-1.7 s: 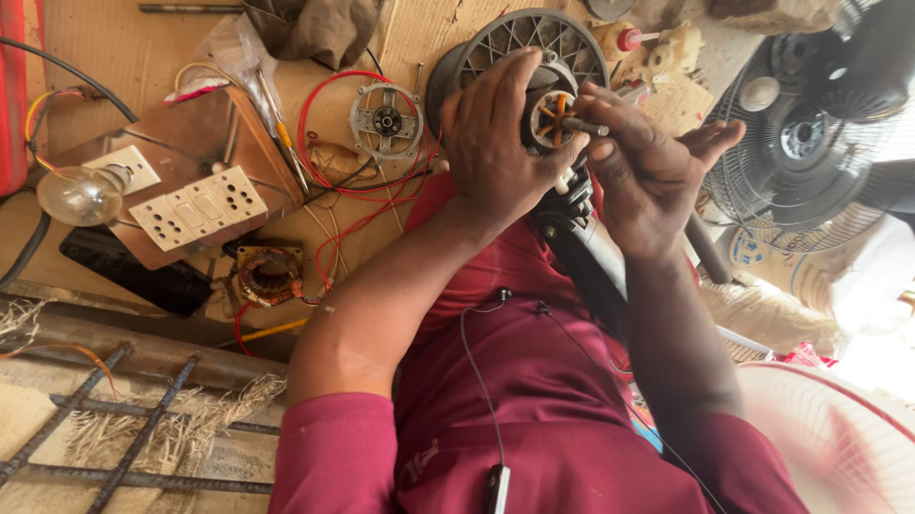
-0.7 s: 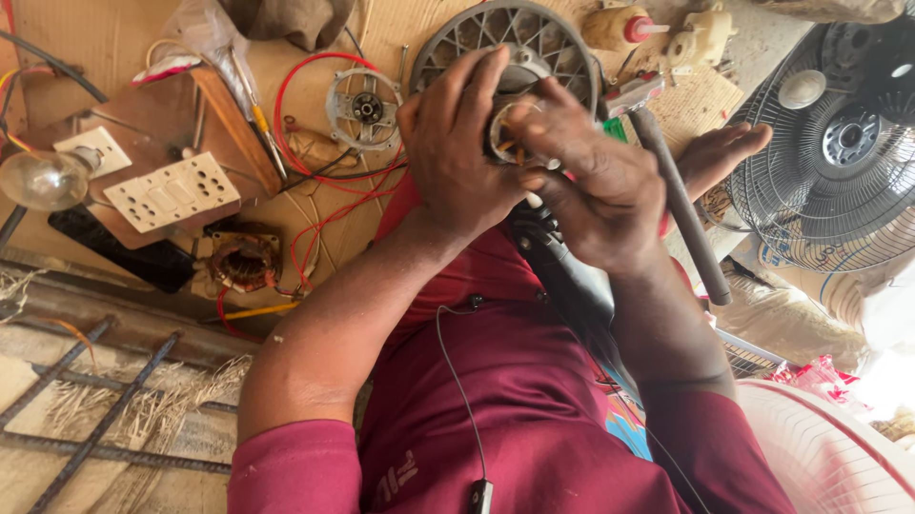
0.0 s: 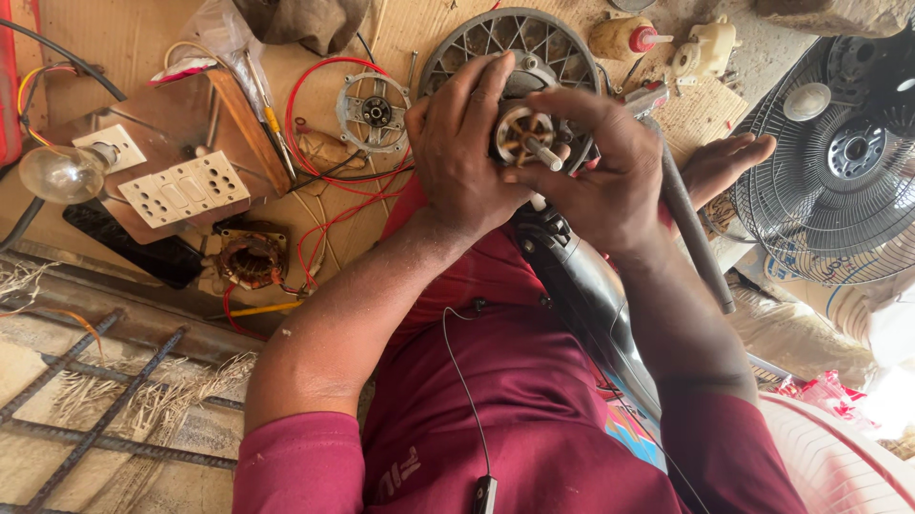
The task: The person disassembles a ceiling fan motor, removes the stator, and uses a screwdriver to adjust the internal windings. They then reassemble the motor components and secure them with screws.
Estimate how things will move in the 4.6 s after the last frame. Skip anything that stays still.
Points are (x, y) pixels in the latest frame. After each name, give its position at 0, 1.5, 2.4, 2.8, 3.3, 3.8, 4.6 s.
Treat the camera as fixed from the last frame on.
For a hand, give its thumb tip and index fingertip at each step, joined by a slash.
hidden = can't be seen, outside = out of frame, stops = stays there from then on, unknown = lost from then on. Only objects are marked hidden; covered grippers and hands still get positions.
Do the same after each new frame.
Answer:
copper-wound stator: (252, 260) (217, 240) (546, 291) (550, 196) (524, 156) (516, 140) (507, 119)
rotor with steel shaft: (526, 138) (526, 65) stops
fan body with round grey motor mount: (540, 221) (514, 206) stops
left hand: (555, 143)/(502, 56) (232, 232)/(228, 242) (479, 216)/(408, 207) (505, 142)/(467, 113) (554, 115)/(482, 92) (537, 101)/(474, 84) (514, 90)/(443, 73)
right hand: (505, 178)/(540, 89) (557, 146)/(593, 89) (519, 342)/(629, 176) (504, 252)/(597, 143) (490, 214)/(570, 116) (488, 201)/(562, 102) (509, 181)/(565, 64)

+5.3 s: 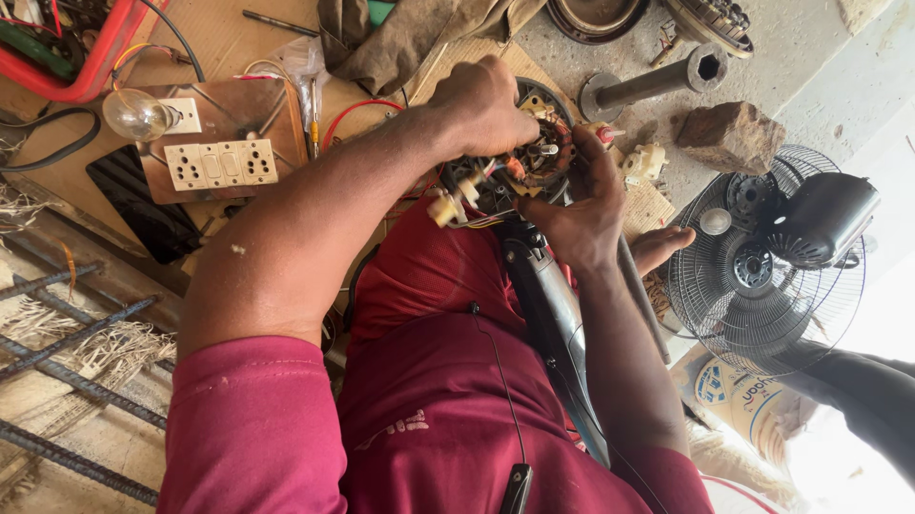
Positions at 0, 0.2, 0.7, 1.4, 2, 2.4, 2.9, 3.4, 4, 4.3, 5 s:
copper-wound stator: (535, 150) (533, 149) (539, 154) (533, 151) (533, 146) (538, 149) (550, 144) (562, 142) stops
rotor with steel shaft: (540, 147) (540, 147) (540, 147) (540, 147) (551, 141) (554, 148) (579, 143) (604, 137) (600, 138) (598, 140) (586, 140)
left hand: (523, 135)/(499, 119) (522, 145)/(509, 119) (520, 158)/(488, 144) (530, 154)/(520, 139) (533, 165)/(505, 141) (483, 127)/(495, 126) (507, 155)/(508, 131) (522, 150)/(519, 130) (518, 141)/(516, 121) (520, 144)/(518, 124) (515, 142)/(509, 115)
right hand: (519, 203)/(573, 128) (541, 202)/(571, 109) (543, 193)/(553, 98) (534, 188)/(544, 97) (532, 190)/(537, 100) (511, 211)/(562, 95) (512, 168)/(563, 99) (538, 164)/(578, 98) (523, 168)/(581, 101) (524, 172)/(576, 101) (519, 162)/(581, 100)

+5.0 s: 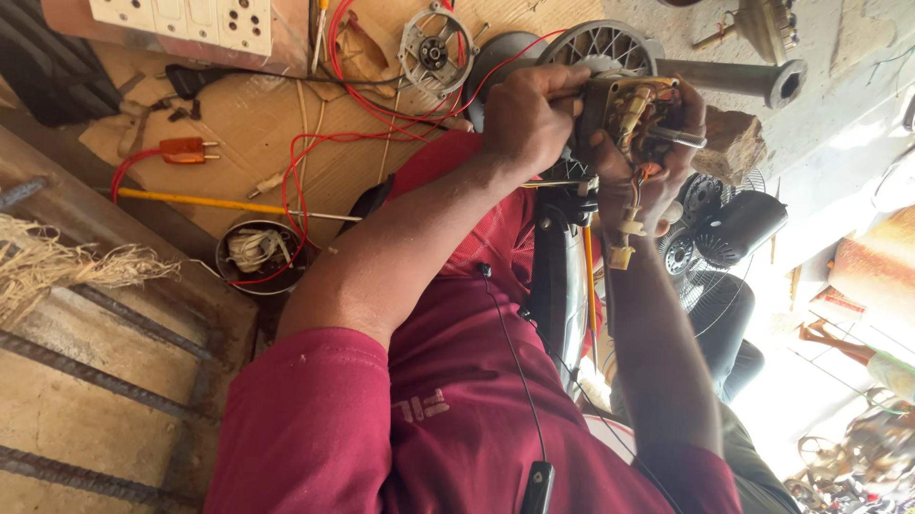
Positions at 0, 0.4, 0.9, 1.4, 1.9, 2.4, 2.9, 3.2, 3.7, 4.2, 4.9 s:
copper-wound stator: (631, 123) (641, 145) (638, 153) (638, 153) (638, 153) (638, 153) (638, 153) (638, 151) (628, 136) (634, 139) (661, 158)
silver metal motor end cover: (435, 51) (435, 51) (439, 70) (740, 353) (725, 335) (782, 338) (689, 338) (728, 317) (717, 224) (695, 219) (711, 201)
rotor with steel shaft: (663, 134) (668, 155) (657, 161) (657, 161) (657, 161) (657, 161) (657, 161) (657, 161) hidden hidden hidden
fan body with round grey motor mount: (563, 207) (589, 235) (581, 264) stops
left hand: (576, 100)/(584, 65) (533, 71)/(535, 66) (403, 50)/(404, 51) (653, 284)/(614, 319) (667, 313)/(672, 301) (706, 356)/(726, 343) (639, 319)/(677, 323) (635, 238)/(666, 239) (624, 212)/(631, 197) (625, 208)/(633, 203) (638, 212)/(643, 175)
right hand: (595, 136)/(681, 89) (591, 186)/(697, 122) (641, 270)/(659, 242) (682, 349)/(746, 279) (718, 325)/(707, 273) (701, 362)/(731, 294) (653, 356)/(691, 327) (683, 339)/(728, 320) (683, 249)/(715, 199) (681, 245)/(704, 191) (692, 215)/(731, 163)

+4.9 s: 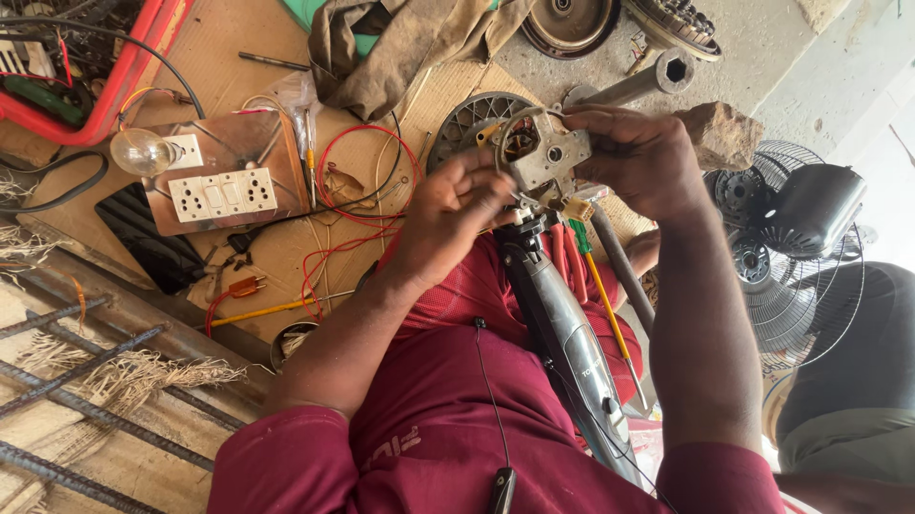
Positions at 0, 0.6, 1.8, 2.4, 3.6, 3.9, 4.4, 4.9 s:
copper-wound stator: (515, 144) (517, 147) (517, 147) (517, 147) (500, 158) (499, 153) stops
silver metal motor end cover: (545, 154) (549, 171) (540, 139) (534, 152) (516, 159) (515, 157) (508, 153) (508, 154)
left hand: (501, 190)/(504, 163) (542, 213)/(510, 175) (518, 161)/(516, 143) (507, 179)/(503, 157) (493, 180)/(491, 159) (509, 178)/(498, 156) (504, 176)/(488, 142) (497, 149)/(488, 132)
right hand: (572, 173)/(570, 118) (565, 201)/(588, 170) (568, 162)/(577, 111) (571, 163)/(572, 117) (491, 165)/(528, 128) (487, 158)/(511, 115) (489, 74)/(518, 77) (536, 80)/(517, 106)

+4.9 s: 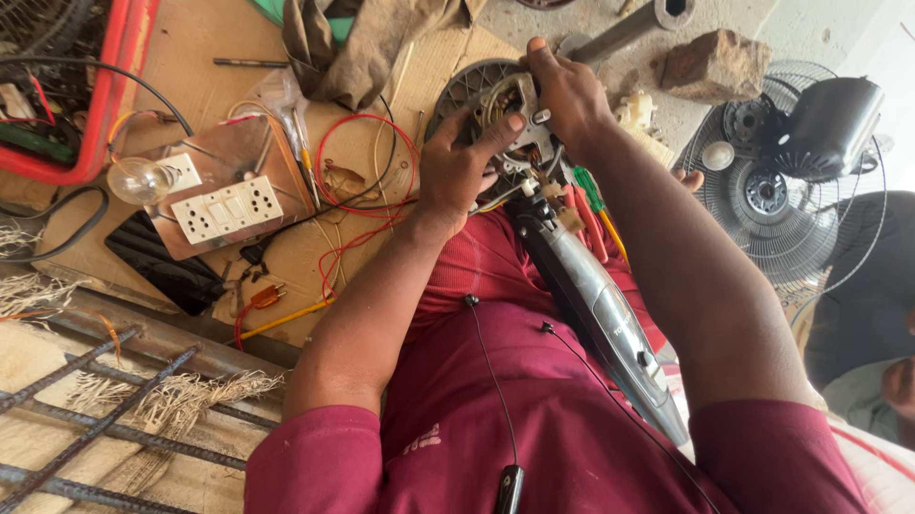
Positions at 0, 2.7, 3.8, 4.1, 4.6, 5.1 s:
copper-wound stator: (506, 120) hidden (540, 121) (547, 121) (538, 127) (531, 114)
silver metal motor end cover: (520, 121) (525, 105) (542, 100) (546, 107) (541, 108) (540, 99)
red-handled pliers: (583, 214) (583, 214) (669, 158) (634, 151) (639, 148) (593, 183)
fan body with round grey motor mount: (529, 211) (545, 202) (575, 188) (569, 195) (560, 195) (552, 203)
left hand: (512, 120)/(496, 99) (519, 115)/(504, 104) (528, 96)/(511, 76) (530, 101)/(515, 78) (524, 106)/(502, 82) (530, 101)/(510, 80)
right hand: (543, 36)/(522, 65) (532, 73)/(539, 65) (674, 184)/(663, 180) (653, 176)/(609, 181) (608, 178)/(585, 201) (584, 215)/(602, 195)

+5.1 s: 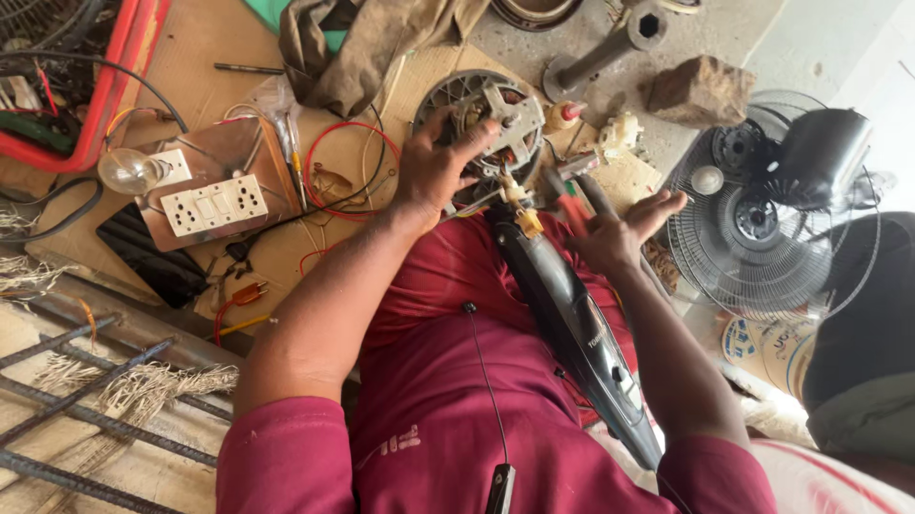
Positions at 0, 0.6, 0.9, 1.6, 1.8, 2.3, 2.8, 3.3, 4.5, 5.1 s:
copper-wound stator: (493, 136) (481, 127) (482, 122) (481, 120) (478, 118) (473, 118) (483, 116) (482, 120) (495, 133) (483, 161)
silver metal motor end cover: (503, 123) (490, 125) (493, 121) (492, 121) (489, 115) (482, 114) (491, 114) (493, 119) (505, 125) (489, 160)
fan body with round grey motor mount: (512, 221) (505, 219) (506, 215) (508, 215) (504, 211) (501, 213) (504, 213) (511, 214) (515, 217) (539, 236)
left hand: (490, 123)/(478, 104) (481, 131)/(464, 106) (476, 130)/(461, 105) (471, 129)/(450, 104) (467, 129)/(447, 103) (477, 123)/(449, 105) (478, 120)/(460, 100) (477, 122)/(461, 105) (484, 123)/(464, 108) (483, 155)/(473, 122)
right hand: (562, 237)/(581, 219) (500, 131)/(503, 110) (494, 128)/(513, 118) (487, 122)/(505, 110) (486, 128)/(516, 109) (480, 118)/(495, 107) (476, 114)/(504, 99) (494, 122)/(509, 110) (551, 130)/(559, 108) (570, 215)/(546, 203)

